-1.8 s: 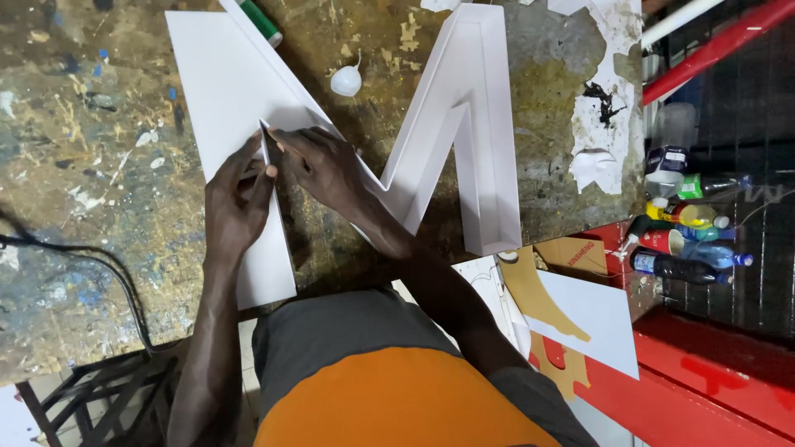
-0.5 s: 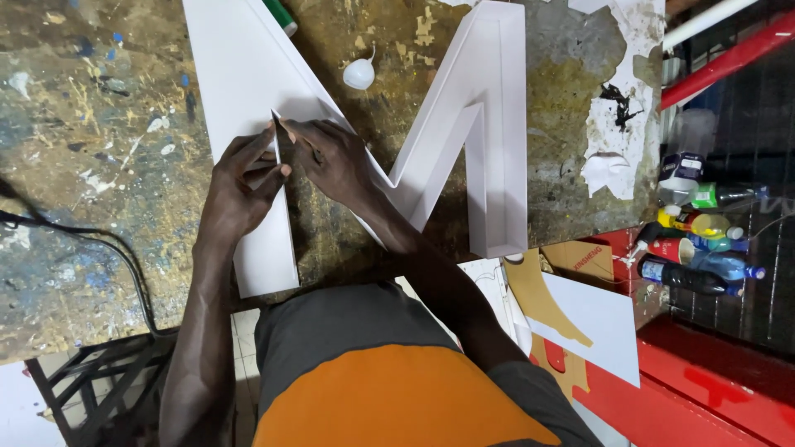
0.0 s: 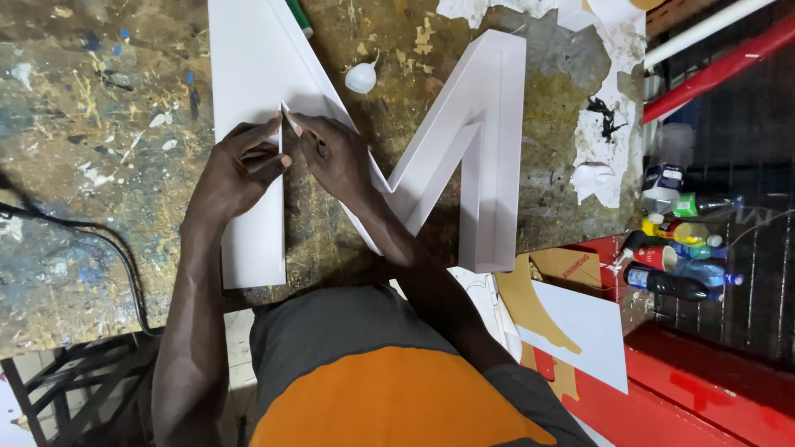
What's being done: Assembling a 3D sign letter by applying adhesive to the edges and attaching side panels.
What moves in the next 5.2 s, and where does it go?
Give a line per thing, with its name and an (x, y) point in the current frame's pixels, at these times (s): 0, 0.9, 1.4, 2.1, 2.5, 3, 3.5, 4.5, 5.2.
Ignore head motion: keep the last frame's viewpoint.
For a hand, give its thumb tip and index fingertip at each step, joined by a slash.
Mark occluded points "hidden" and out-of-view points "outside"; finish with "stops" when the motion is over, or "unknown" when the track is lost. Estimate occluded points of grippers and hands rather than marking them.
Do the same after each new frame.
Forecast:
white glue squeeze bottle: (360, 78) (360, 78) (360, 78) (360, 78) (360, 78) (360, 78) (360, 78) (360, 78) (381, 119)
left hand: (292, 160)/(279, 120) (284, 141)/(276, 100) (284, 133)/(279, 105) (273, 154)/(274, 109) (274, 152)/(270, 117) (274, 152)/(269, 130) (274, 153)/(264, 139) (279, 153)/(266, 144) (273, 160)/(287, 133)
right hand: (303, 131)/(289, 112) (291, 117)/(286, 96) (294, 113)/(285, 88) (295, 113)/(286, 87) (296, 114)/(285, 88) (298, 111)/(287, 86) (295, 114)/(285, 89) (368, 104)/(388, 48) (366, 126)/(377, 100)

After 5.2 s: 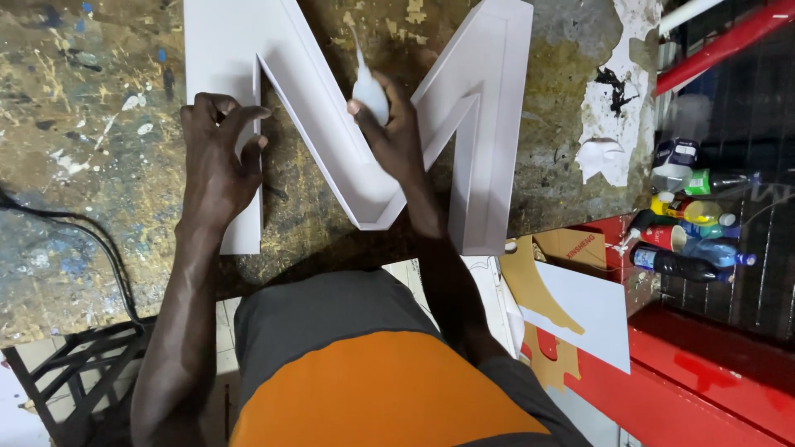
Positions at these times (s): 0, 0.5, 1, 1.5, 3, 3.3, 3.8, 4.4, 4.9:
white glue squeeze bottle: (369, 94) (368, 99) (372, 108) (370, 119) (369, 121) (372, 121) (371, 114) (346, 91) (338, 80)
left hand: (254, 142)/(267, 112) (258, 136)/(247, 109) (325, 173)/(301, 149) (332, 166)/(293, 149) (357, 211)/(327, 189) (324, 149)/(282, 134) (315, 140)/(277, 124) (311, 141)/(280, 128) (308, 143)/(282, 132)
right hand: (353, 103)/(365, 73) (354, 106)/(368, 75) (356, 116)/(367, 74) (358, 128)/(364, 95) (363, 131)/(364, 97) (364, 131)/(365, 96) (362, 124)/(370, 102) (332, 92)/(337, 80) (321, 78)/(330, 60)

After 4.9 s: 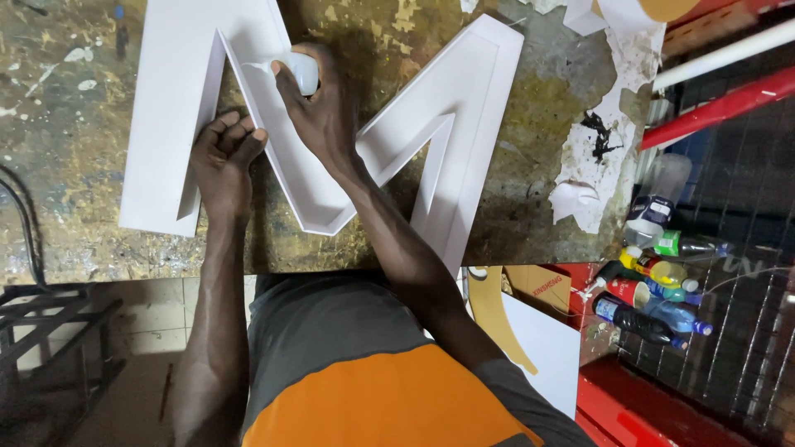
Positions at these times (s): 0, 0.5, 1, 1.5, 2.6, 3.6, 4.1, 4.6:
white glue squeeze bottle: (297, 72) (298, 72) (311, 105) (317, 126) (322, 128) (337, 161) (345, 172) (342, 171)
right hand: (276, 67)/(292, 50) (277, 68)/(290, 51) (293, 100)/(304, 85) (297, 122)/(308, 102) (305, 130)/(316, 111) (322, 159)/(321, 147) (333, 171)/(325, 160) (329, 170)/(324, 158)

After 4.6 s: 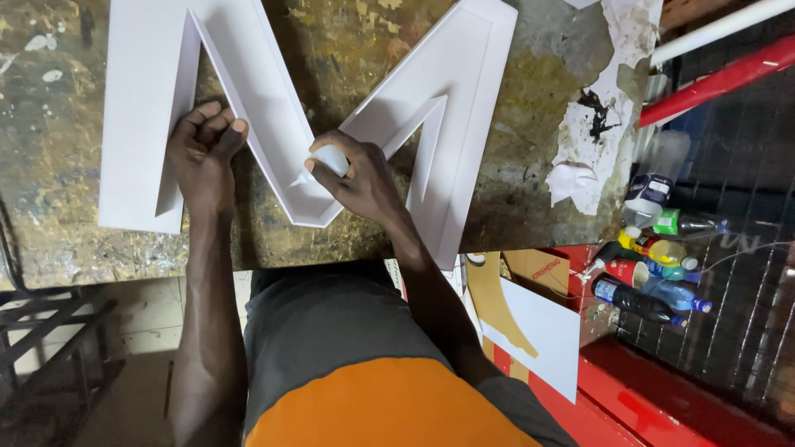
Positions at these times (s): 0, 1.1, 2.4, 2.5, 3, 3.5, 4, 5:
white glue squeeze bottle: (328, 161) (330, 172) (326, 20) (322, 16) stops
green spray bottle: hidden hidden outside outside outside outside outside (327, 153)
right hand: (313, 161)/(308, 149) (315, 171)/(309, 159) (317, 25)/(325, 2) (317, 20)/outside (310, 39)/(297, 12) outside outside (303, 144)/(321, 164)

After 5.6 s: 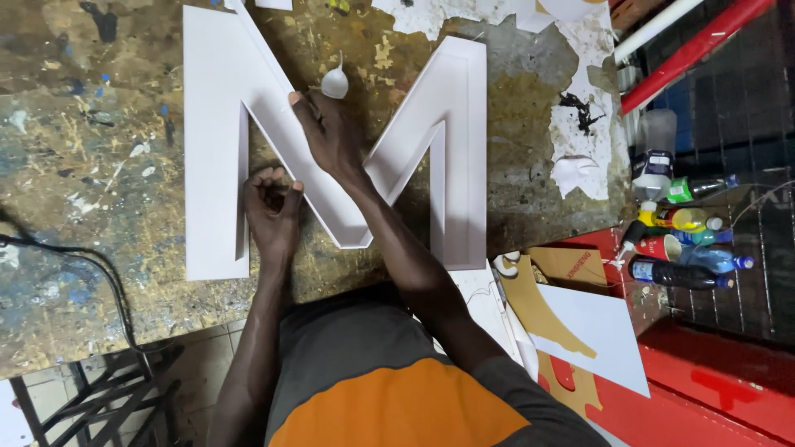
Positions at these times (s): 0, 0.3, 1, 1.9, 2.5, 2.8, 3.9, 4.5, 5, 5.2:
green spray bottle: (313, 112) (367, 115) (363, 91) stops
left hand: (298, 182)/(270, 170) (294, 180)/(269, 169) (290, 170)/(269, 164) (310, 190)/(276, 177) (312, 196)/(275, 185) (318, 201)/(280, 189) (326, 215)/(294, 205) (342, 240)/(306, 226) (345, 248)/(316, 233) (342, 246)/(312, 230)
right hand: (293, 93)/(301, 124) (348, 103)/(341, 101) (335, 114)/(362, 82) (280, 155)/(271, 142) (294, 160)/(284, 144) (317, 163)/(316, 128) (322, 176)/(318, 128) (326, 173)/(319, 132) stops

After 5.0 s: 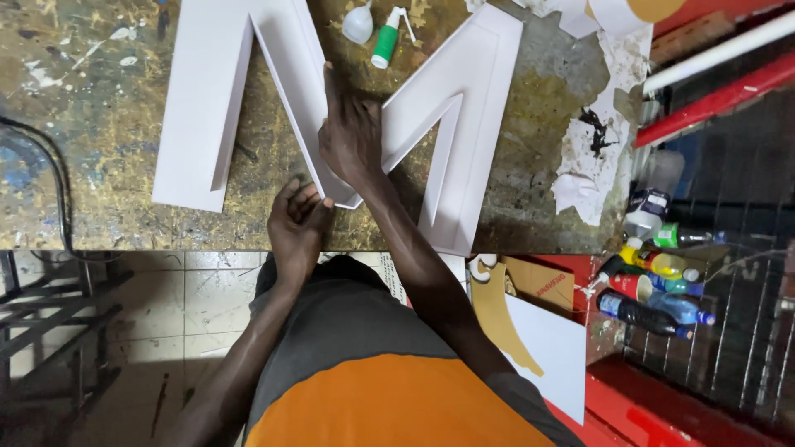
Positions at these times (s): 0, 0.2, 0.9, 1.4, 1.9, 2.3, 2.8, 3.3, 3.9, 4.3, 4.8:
left hand: (327, 201)/(299, 178) (324, 198)/(295, 174) (280, 64)/(252, 53) (296, 93)/(272, 81) (297, 124)/(265, 108) (293, 106)/(256, 88) (289, 105)/(269, 93) (228, 79)/(234, 82) (242, 65)/(245, 58) (243, 51)/(229, 27) (300, 41)/(317, 14)
right hand: (331, 121)/(330, 69) (331, 124)/(330, 69) (332, 130)/(330, 69) (327, 126)/(329, 63) (326, 125)/(329, 64) (327, 127)/(330, 69) (324, 123)/(330, 65) (327, 122)/(336, 70) (334, 123)/(340, 71) (347, 115)/(350, 85) (360, 45)/outside

